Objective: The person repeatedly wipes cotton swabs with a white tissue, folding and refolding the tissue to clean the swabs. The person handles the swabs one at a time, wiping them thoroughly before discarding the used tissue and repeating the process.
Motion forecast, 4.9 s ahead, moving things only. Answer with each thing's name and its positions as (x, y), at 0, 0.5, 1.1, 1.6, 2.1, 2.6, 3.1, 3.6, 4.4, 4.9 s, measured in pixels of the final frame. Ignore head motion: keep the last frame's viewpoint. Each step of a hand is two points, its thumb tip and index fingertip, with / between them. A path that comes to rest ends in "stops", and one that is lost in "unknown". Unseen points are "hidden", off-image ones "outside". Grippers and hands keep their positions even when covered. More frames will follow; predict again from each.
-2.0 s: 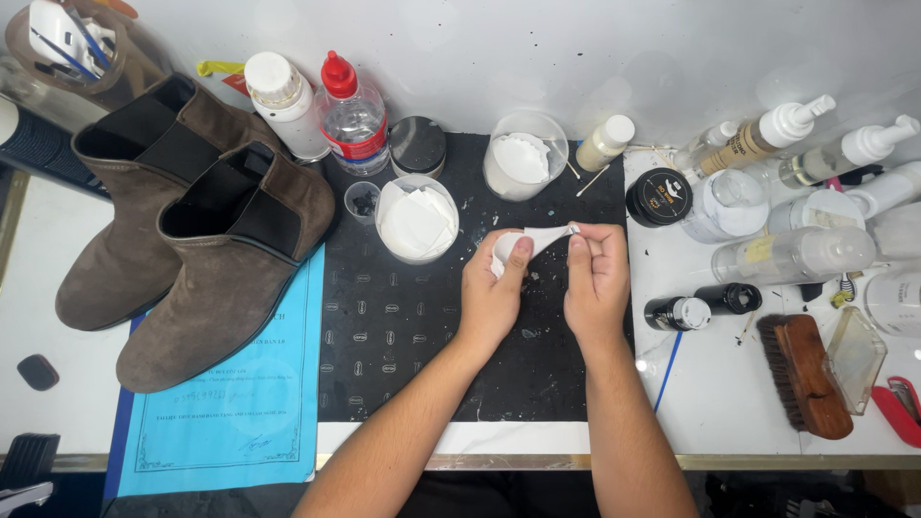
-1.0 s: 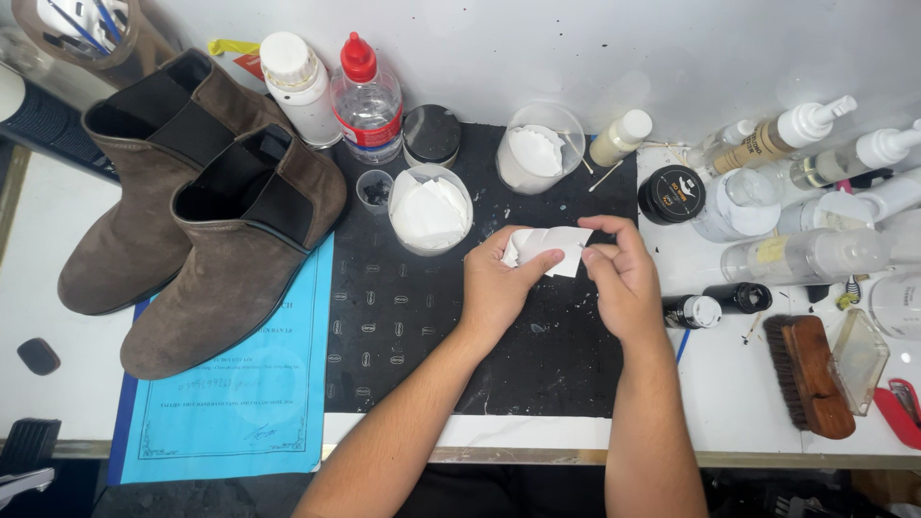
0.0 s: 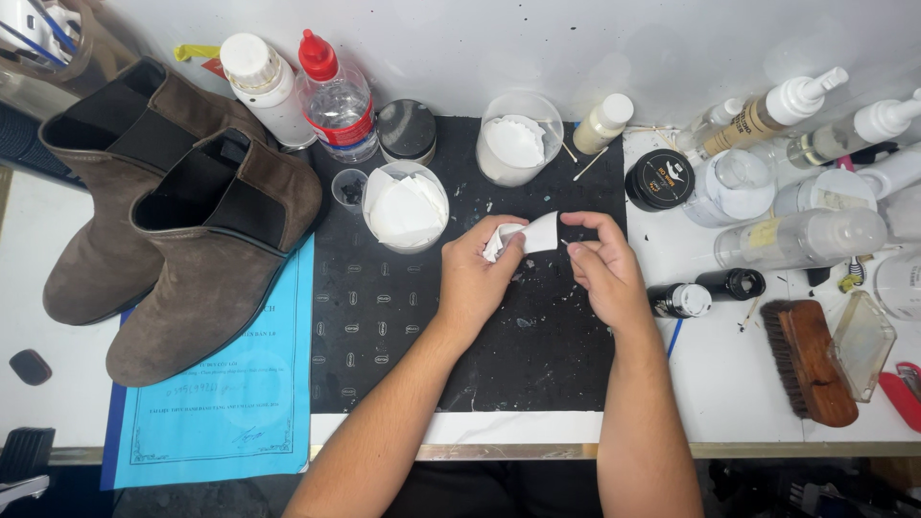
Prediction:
bunch of white tissue squares: (522, 237) (530, 252) (539, 267) (502, 237) (538, 224) (523, 249) (519, 252) (518, 253) (509, 250) (504, 247)
small black-tipped swab tool: (570, 245) (570, 240) (570, 227) (569, 213) (565, 221) (561, 229) (557, 237) (551, 243) hidden hidden
single white tissue piece: hidden hidden hidden (533, 203) (404, 204) (403, 207) hidden hidden hidden hidden
left hand: (522, 237)/(525, 225) (533, 248)/(534, 237) (536, 275)/(549, 244) (506, 225)/(506, 215) (513, 250)/(506, 237) (534, 254)/(526, 240) (528, 241)/(528, 234) (528, 246)/(527, 238) (529, 245)/(528, 234) (504, 234)/(520, 221)
right hand: (573, 245)/(566, 220) (567, 245)/(557, 235) (560, 237)/(555, 230) (570, 218)/(565, 209) (430, 223)/(422, 182) (553, 253)/(546, 224) (555, 243)/(548, 230) (553, 244)/(542, 236) (547, 234)/(540, 226) (427, 204)/(423, 184)

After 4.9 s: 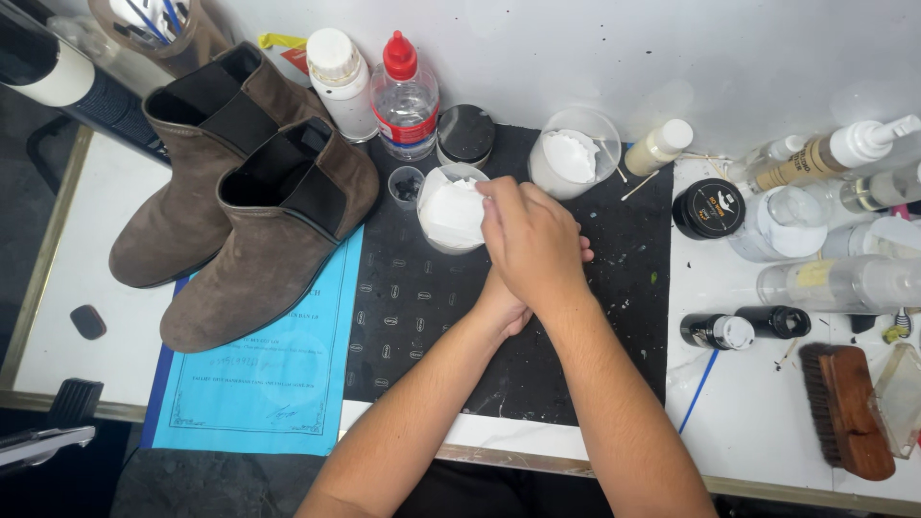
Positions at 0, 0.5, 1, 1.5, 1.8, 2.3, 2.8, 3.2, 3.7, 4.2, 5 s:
bunch of white tissue squares: (552, 255) (547, 252) (556, 258) (566, 266) (568, 266) (569, 269) (570, 270) (570, 273) (566, 267) (545, 256) (557, 260)
small black-tipped swab tool: hidden (596, 232) (600, 275) (616, 274) (608, 265) (609, 264) (608, 262) (611, 255) (614, 247) (617, 238) (595, 273)
single white tissue piece: hidden hidden hidden hidden hidden hidden hidden hidden hidden (588, 235) (465, 213)
left hand: (554, 243)/(570, 232) (571, 253)/(570, 243) (586, 265)/(576, 255) (587, 265)/(582, 243) (582, 258)/(578, 245) (584, 261)/(582, 248) (586, 263)/(585, 249) (586, 272)/(593, 250) (592, 263)/(592, 252) (552, 230)/(564, 239) (569, 245)/(566, 239)
right hand: (488, 206)/(487, 185) (604, 238)/(601, 223) (587, 280)/(596, 262) (595, 270)/(598, 265) (612, 275)/(604, 252) (605, 266)/(595, 255) (606, 266)/(596, 255) (598, 261)/(594, 252) (602, 255)/(597, 245) (624, 239)/(616, 236) (601, 274)/(596, 245)

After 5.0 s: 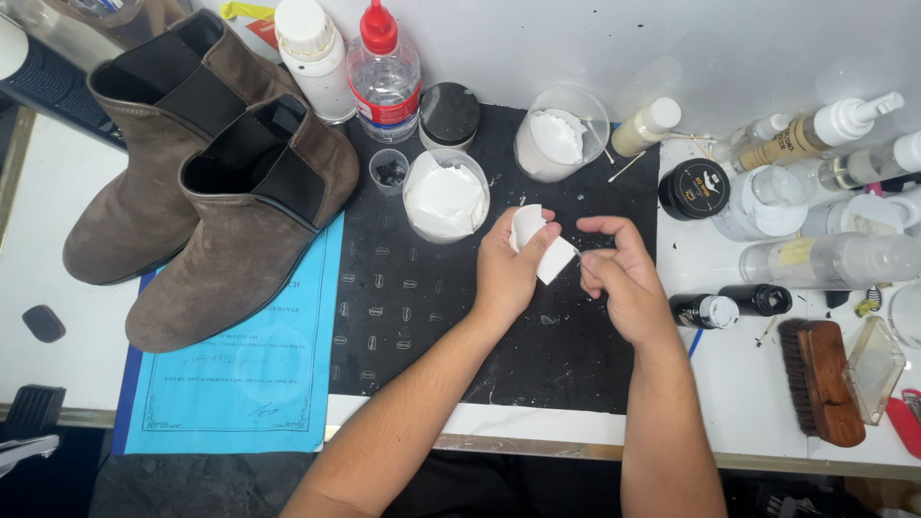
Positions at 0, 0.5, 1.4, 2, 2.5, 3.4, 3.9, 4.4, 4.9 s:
bunch of white tissue squares: (541, 242) (545, 246) (550, 246) (547, 263) (526, 229) (557, 239) (570, 252) (565, 237) (559, 240)
small black-tipped swab tool: (580, 255) (582, 252) (590, 246) hidden hidden (604, 245) stops
single white tissue piece: hidden hidden hidden hidden (556, 215) (451, 188) stops
left hand: (554, 226)/(550, 221) (559, 227)/(546, 225) (566, 238)/(560, 232) (582, 252)/(562, 260) (547, 225)/(542, 226) (574, 250)/(565, 215) (589, 252)/(579, 235) (580, 240)/(558, 234) (574, 241)/(550, 224)
right hand: (586, 256)/(581, 226) (583, 253)/(569, 246) (587, 248)/(578, 238) (587, 245)/(578, 235) (584, 222)/(581, 205) (609, 249)/(612, 237) (602, 239)/(605, 236) (610, 226)/(610, 230) (614, 249)/(612, 234)

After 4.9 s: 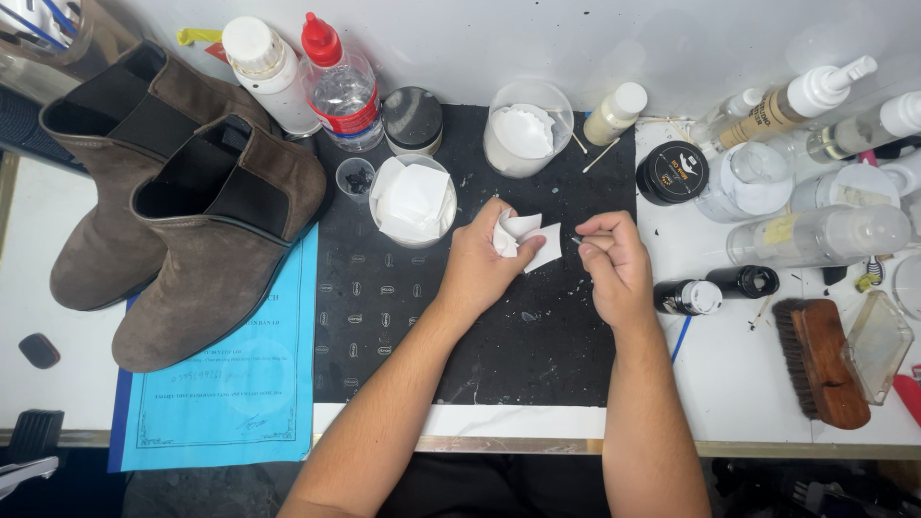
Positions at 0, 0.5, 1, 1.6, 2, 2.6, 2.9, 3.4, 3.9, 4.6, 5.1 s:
bunch of white tissue squares: (527, 239) (531, 252) (532, 252) (532, 255) (510, 228) (511, 233) (528, 250) (530, 233) (526, 248) (519, 257) (514, 242)
single white tissue piece: hidden hidden hidden hidden (545, 191) (394, 203) hidden hidden hidden hidden hidden
left hand: (542, 239)/(517, 223) (545, 249)/(543, 233) (544, 249)/(541, 233) (537, 255)/(547, 234) (519, 227)/(527, 231) (528, 244)/(531, 236) (547, 262)/(539, 251) (537, 234)/(533, 233) (537, 251)/(539, 240) (545, 251)/(544, 239) (545, 240)/(532, 218)
right hand: (586, 244)/(583, 229) (569, 245)/(562, 239) (570, 244)/(562, 239) (556, 237)/(550, 226) (571, 223)/(573, 211) (520, 231)/(520, 208) (560, 251)/(561, 239) (572, 248)/(568, 229) (565, 246)/(554, 234) (557, 243)/(551, 236) (567, 224)/(563, 214)

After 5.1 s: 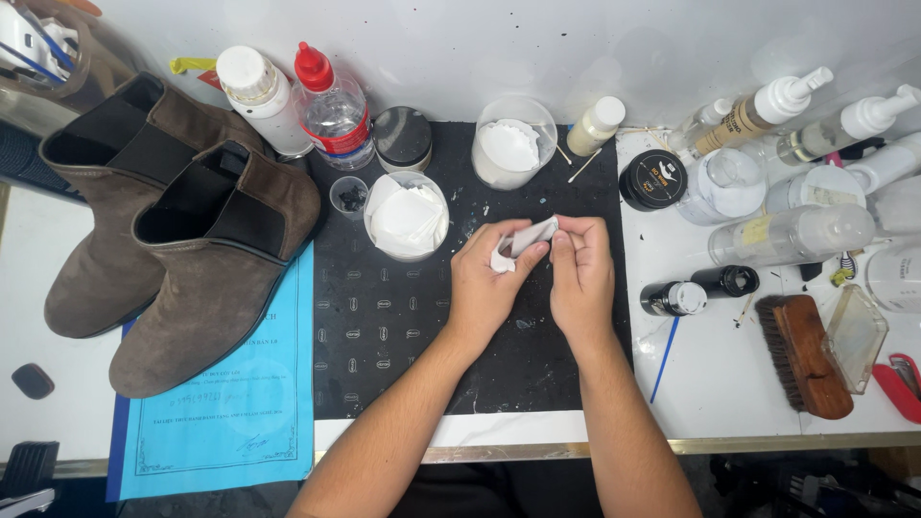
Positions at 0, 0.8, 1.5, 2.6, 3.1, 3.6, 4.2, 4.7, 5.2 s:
bunch of white tissue squares: (507, 252) (512, 248) (523, 253) (533, 269) (499, 240) (505, 246) (518, 245) (536, 254) (531, 253)
small black-tipped swab tool: hidden (554, 221) hidden hidden hidden hidden (585, 239) (585, 238) (573, 243)
single white tissue piece: (535, 233) (406, 213) hidden hidden hidden hidden hidden hidden hidden
single white tissue piece: hidden hidden hidden hidden (522, 178) (403, 216) hidden hidden hidden
left hand: (537, 249)/(524, 227) (534, 250)/(540, 236) (544, 256)/(538, 245) (536, 265)/(544, 245) (508, 230)/(525, 223) (526, 246)/(527, 236) (537, 241)/(539, 226) (537, 253)/(537, 240) (535, 249)/(532, 240)
right hand: (557, 232)/(554, 223) (556, 229)/(556, 218) (560, 254)/(550, 245) (554, 249)/(548, 241) (540, 220)/(538, 204) (530, 232)/(528, 201) (587, 243)/(584, 244) (583, 251)/(574, 229) (572, 249)/(565, 243)

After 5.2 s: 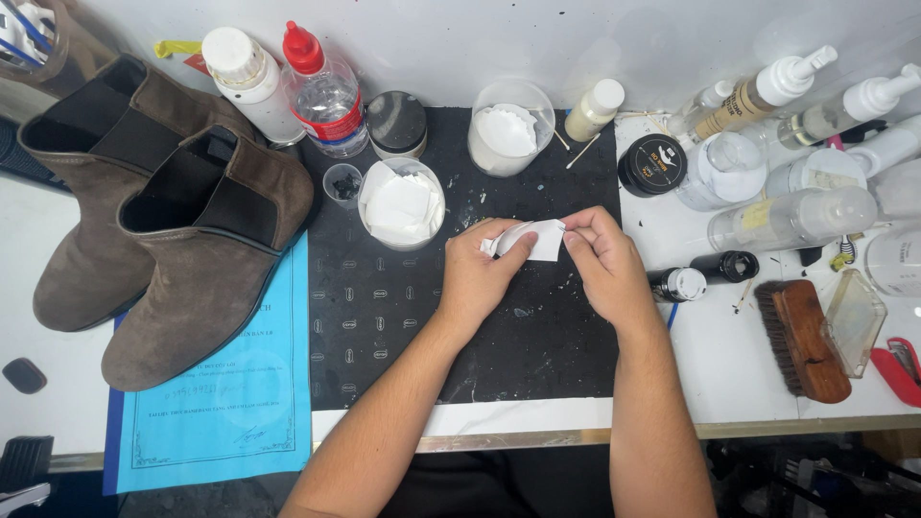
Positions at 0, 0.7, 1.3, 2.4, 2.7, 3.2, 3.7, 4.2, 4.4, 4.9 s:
bunch of white tissue squares: (528, 240) (535, 260) hidden (528, 236) (521, 239) (522, 251) (519, 253) (537, 264) (513, 246) (522, 229)
single white tissue piece: hidden hidden hidden hidden hidden hidden hidden hidden (556, 225) (387, 198)
left hand: (532, 236)/(529, 227) (535, 259)/(544, 233) (510, 239)/(511, 220) (539, 235)/(537, 227) (526, 236)/(523, 225) (531, 250)/(525, 240) (529, 254)/(529, 242) (539, 273)/(547, 248) (533, 246)/(534, 235) (503, 230)/(504, 230)
right hand: (570, 235)/(562, 230) (555, 224)/(553, 220) (446, 228)/(430, 195) (561, 231)/(564, 234) (572, 242)/(576, 238) (568, 251)/(562, 231) (562, 248)/(556, 242) (559, 241)/(554, 234) (579, 221)/(573, 215) (416, 195)/(414, 180)

